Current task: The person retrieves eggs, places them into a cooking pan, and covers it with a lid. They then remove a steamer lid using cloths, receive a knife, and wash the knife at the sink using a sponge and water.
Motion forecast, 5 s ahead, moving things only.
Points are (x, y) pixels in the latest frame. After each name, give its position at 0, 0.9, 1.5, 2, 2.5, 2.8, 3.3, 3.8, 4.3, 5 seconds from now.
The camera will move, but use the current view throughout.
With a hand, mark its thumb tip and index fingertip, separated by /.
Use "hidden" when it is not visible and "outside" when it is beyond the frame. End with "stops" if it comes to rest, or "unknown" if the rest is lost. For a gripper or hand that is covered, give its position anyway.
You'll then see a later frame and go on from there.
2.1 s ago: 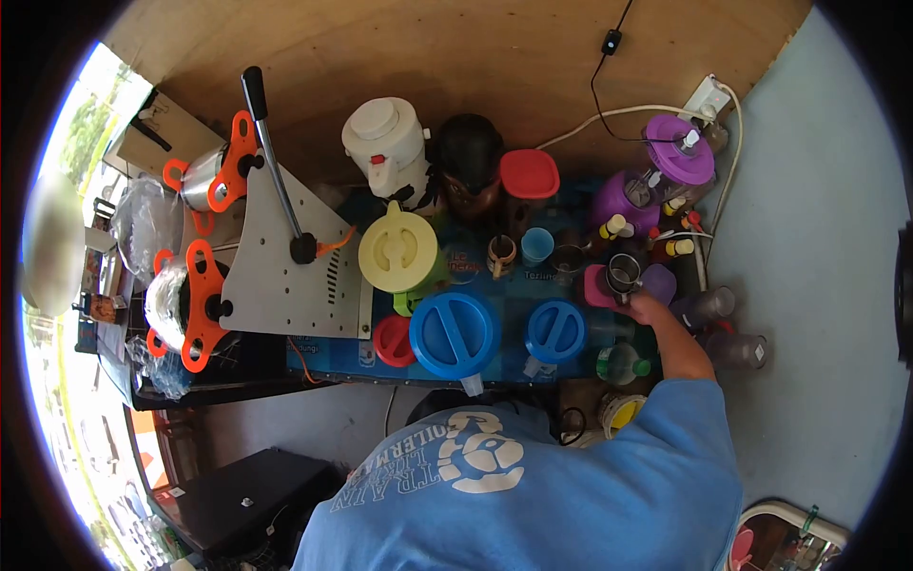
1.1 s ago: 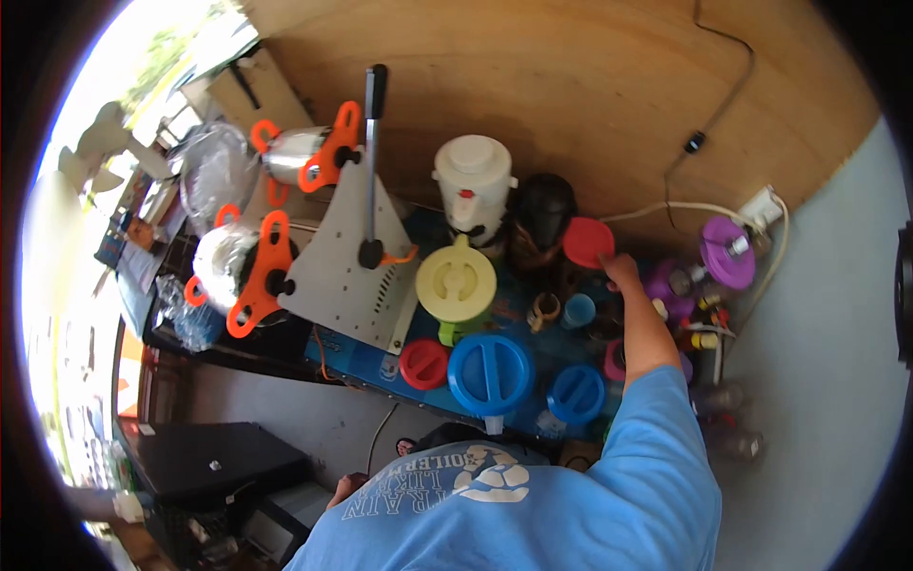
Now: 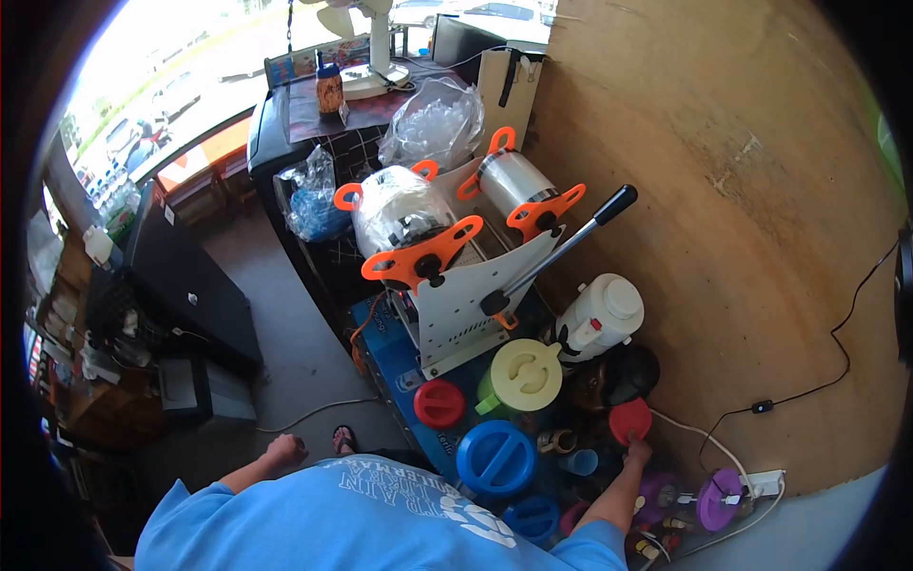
red plastic container lid: (629, 420) (630, 420) (631, 422) (637, 427) (639, 422) (640, 424) (641, 425) (656, 413) (672, 536) outside
left hand: (306, 453)/(303, 451) (313, 423)/(311, 418) (337, 428)/(338, 424) (348, 447)/(352, 445) (347, 448)/(349, 446) (344, 448)/(346, 446) (342, 452)/(344, 451) (390, 445)/(393, 441) (632, 471)/(638, 467) (629, 447)/(625, 442)
right hand: (631, 428)/(631, 439) (632, 430)/(631, 441) (638, 429)/(633, 437) (643, 437)/(639, 444) (621, 426)/(642, 428) (612, 421)/(628, 428) (615, 416)/(622, 426) (646, 418)/(651, 428) (673, 541)/(674, 554) outside

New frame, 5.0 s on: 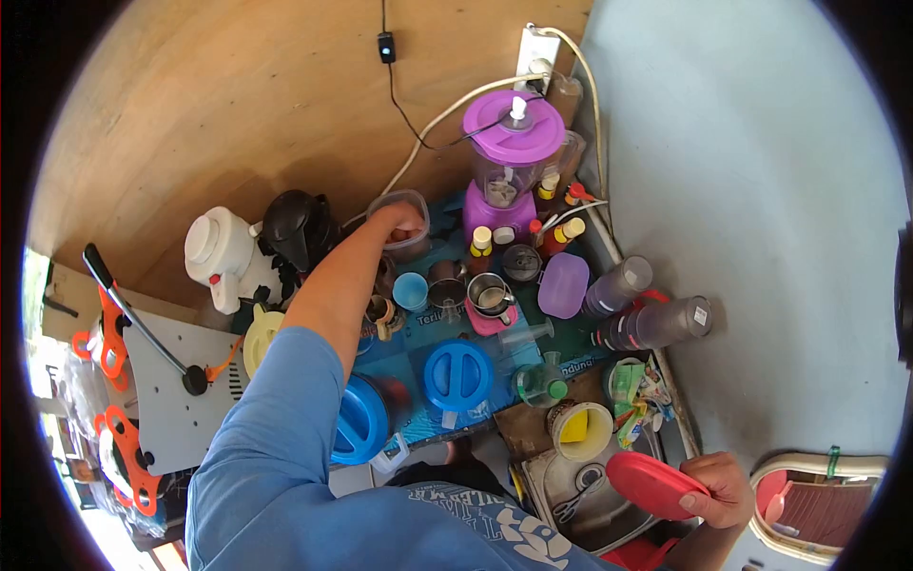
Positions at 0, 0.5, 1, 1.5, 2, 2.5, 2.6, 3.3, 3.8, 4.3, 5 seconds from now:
red plastic container lid: (655, 485) (650, 498) (657, 495) (651, 473) (434, 350) (425, 199) (424, 202) hidden hidden hidden hidden
brown egg: hidden hidden (411, 228) (409, 218) (395, 200) (230, 304) (212, 358) (259, 548) outside outside outside
brown egg: hidden hidden (399, 233) (397, 223) (384, 214) (248, 316) (230, 365) (272, 539) outside outside outside
left hand: (418, 227)/(415, 229) (418, 231)/(415, 226) (421, 226)/(417, 228) (418, 209)/(411, 217) (399, 183)/(401, 195) (211, 304)/(249, 296) (194, 359)/(231, 343) (246, 551)/(263, 534) outside outside unknown
right hand: (675, 509)/(692, 504) (699, 500)/(683, 507) (713, 483)/(700, 487) (705, 466)/(689, 462) (438, 382)/(457, 378) (421, 208)/(436, 211) (423, 204)/(434, 207) (397, 216)/(401, 216) (360, 237)/(369, 214) outside outside

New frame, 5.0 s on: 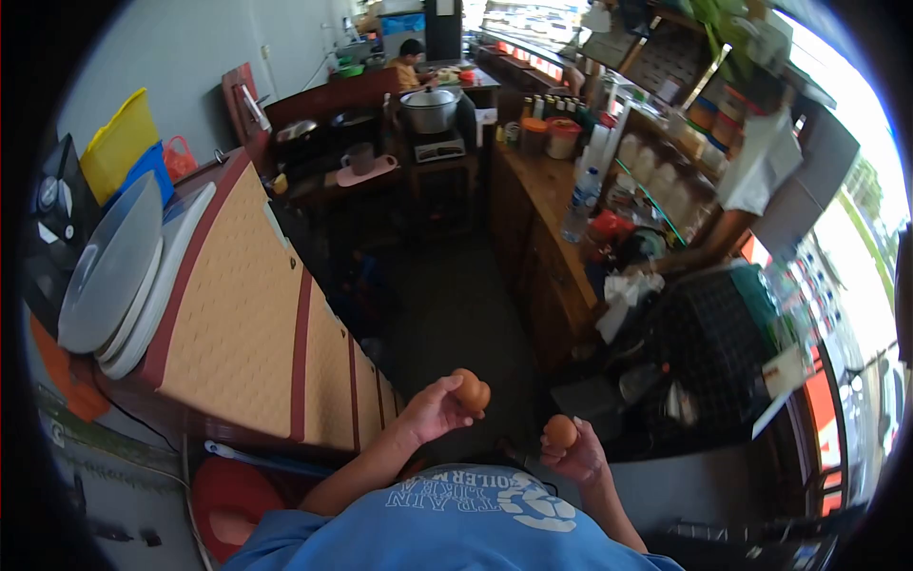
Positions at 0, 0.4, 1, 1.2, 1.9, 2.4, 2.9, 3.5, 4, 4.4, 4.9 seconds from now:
brown egg: (464, 385) (431, 266) (398, 121) (391, 111) (351, 111) (334, 89) (332, 90) (334, 88) hidden hidden hidden
brown egg: (478, 397) (444, 268) (403, 118) (395, 109) (356, 108) (341, 82) (339, 84) (338, 87) hidden hidden hidden
brown egg: (561, 431) (564, 292) (496, 190) (485, 174) (433, 106) (425, 106) (414, 108) (413, 110) stops
left hand: (457, 378)/(476, 385) (421, 262)/(439, 270) (393, 119)/(402, 127) (386, 110)/(395, 118) (346, 109)/(349, 119) (329, 92)/(336, 91) (327, 93)/(336, 90) (328, 91)/(339, 91) (360, 104)/(357, 109) (351, 117)/(347, 116) (349, 126)/(347, 127)
right hand: (579, 417)/(552, 427) (574, 280)/(554, 292) (507, 184)/(489, 187) (495, 169)/(479, 172) (437, 102)/(430, 106) (430, 103)/(421, 106) (420, 105)/(410, 108) (419, 108)/(410, 110) (421, 111)/(411, 114) stops

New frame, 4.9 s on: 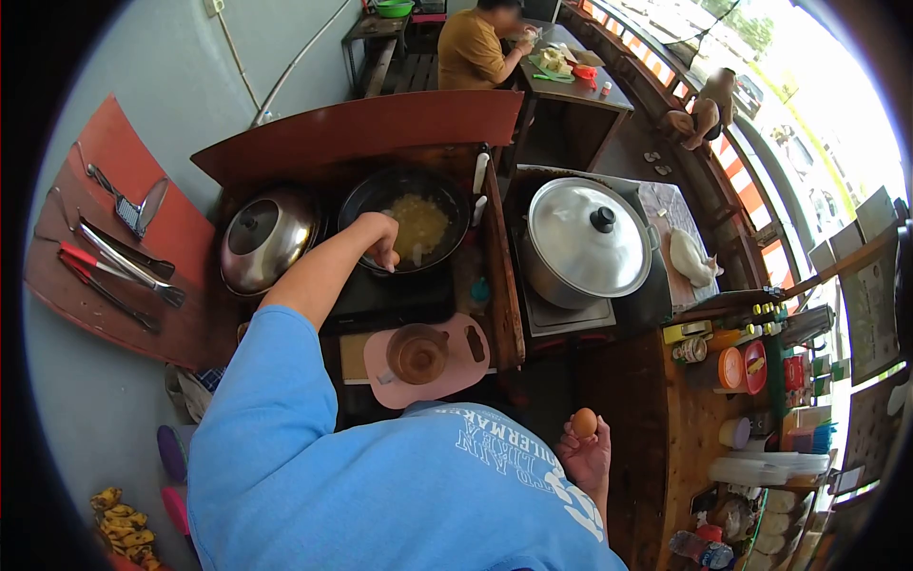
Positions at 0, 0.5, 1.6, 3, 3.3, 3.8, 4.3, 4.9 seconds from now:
brown egg: (583, 423) (584, 423) (572, 427) (477, 336) (463, 331) (408, 267) (372, 223) (372, 212)
left hand: (387, 271)/(381, 263) (383, 273)/(374, 254) (373, 265)/(370, 243) (482, 354)/(484, 321) (459, 329)/(466, 320) (365, 254)/(356, 241) (364, 205)/(364, 202) (369, 267)/(371, 247)
right hand: (602, 416)/(578, 420) (602, 417)/(579, 421) (590, 420)/(567, 423) (498, 335)/(482, 341) (498, 354)/(479, 356) (543, 399)/(526, 400) (561, 412)/(546, 413) (550, 400)/(537, 401)

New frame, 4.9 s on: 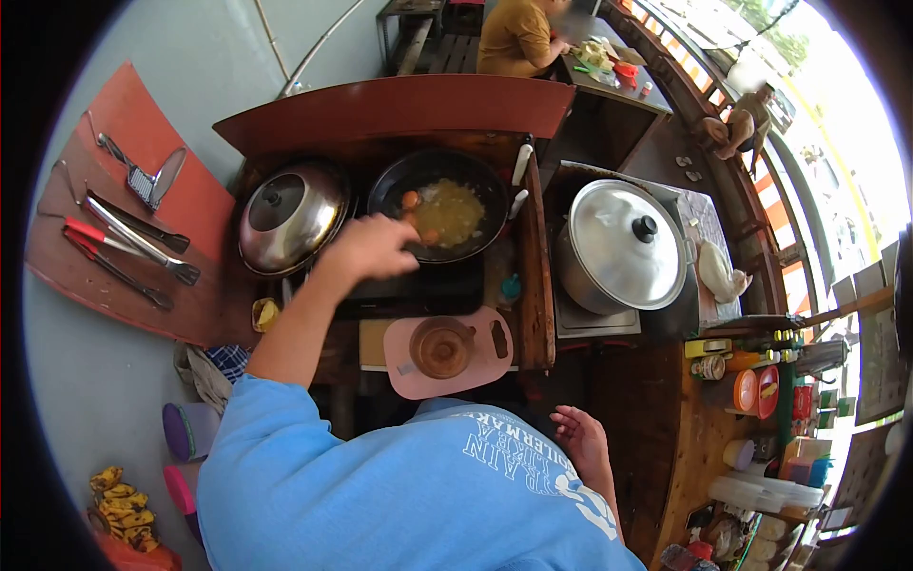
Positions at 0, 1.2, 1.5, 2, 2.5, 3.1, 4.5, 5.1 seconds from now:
domed steel wok lid: (292, 217) (402, 184) (447, 211) (446, 206) (438, 197) stops
grey-green cloth: (201, 375) (201, 375) (201, 375) (201, 375) (201, 375) (201, 375) (153, 450) (389, 440)
blue checked cloth: (228, 361) (228, 361) (228, 361) (228, 361) (228, 361) (228, 361) (228, 361) (204, 374)
left hand: (404, 259)/(407, 236) (391, 154)/(384, 139) (449, 184)/(443, 169) (458, 184)/(448, 164) (463, 250)/(452, 233) (487, 392)/(478, 388) (189, 461)/(188, 460) (227, 373)/(224, 363)
right hand: (576, 411)/(563, 410) (567, 426)/(556, 425) (571, 439)/(562, 437) (563, 448)/(555, 445) (580, 431)/(577, 431) (613, 391)/(613, 388) (417, 421)/(411, 420) (393, 397)/(376, 405)

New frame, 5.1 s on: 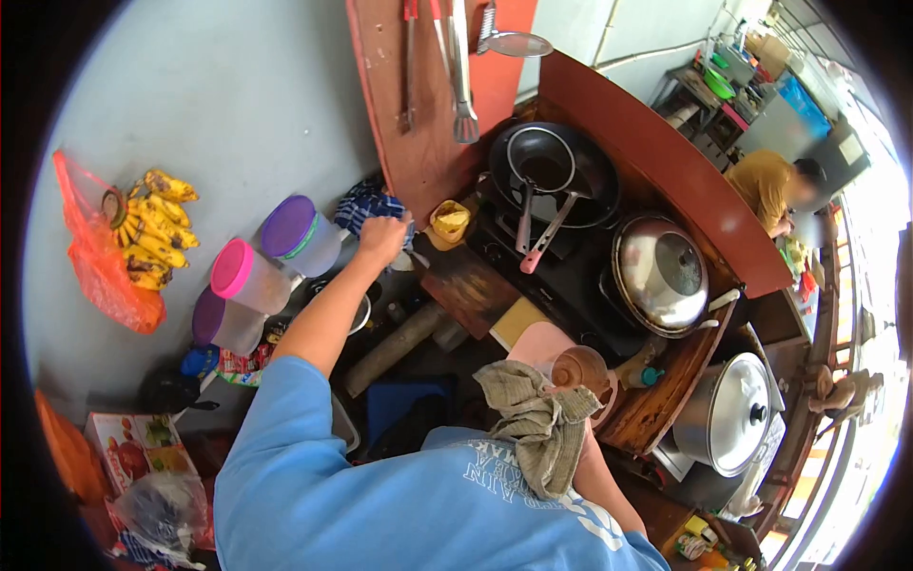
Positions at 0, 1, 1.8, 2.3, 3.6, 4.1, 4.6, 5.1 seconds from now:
grey-green cloth: (539, 421) (557, 455) (771, 519) (784, 499) (729, 466) (729, 465) (750, 468) (815, 490)
blue checked cloth: (369, 210) (428, 318) (629, 563) (669, 489) (730, 346) (728, 349) (749, 345) (822, 389)
large aluminium steamer with lid: (729, 413) (729, 413) (729, 413) (729, 413) (729, 412) (727, 410) (746, 415) (808, 450)
left hand: (400, 232)/(403, 222) (379, 371)/(398, 368) outside (740, 466)/(740, 452) (746, 353)/(743, 352) (747, 357)/(741, 355) (762, 351)/(756, 357) (833, 399)/(826, 405)
right hand: (561, 390)/(535, 382) (588, 503)/(581, 461) (781, 532)/(786, 521) (792, 515)/(797, 505) (738, 474)/(730, 483) (738, 472)/(730, 473) (762, 483)/(748, 487) (817, 501)/(805, 505)

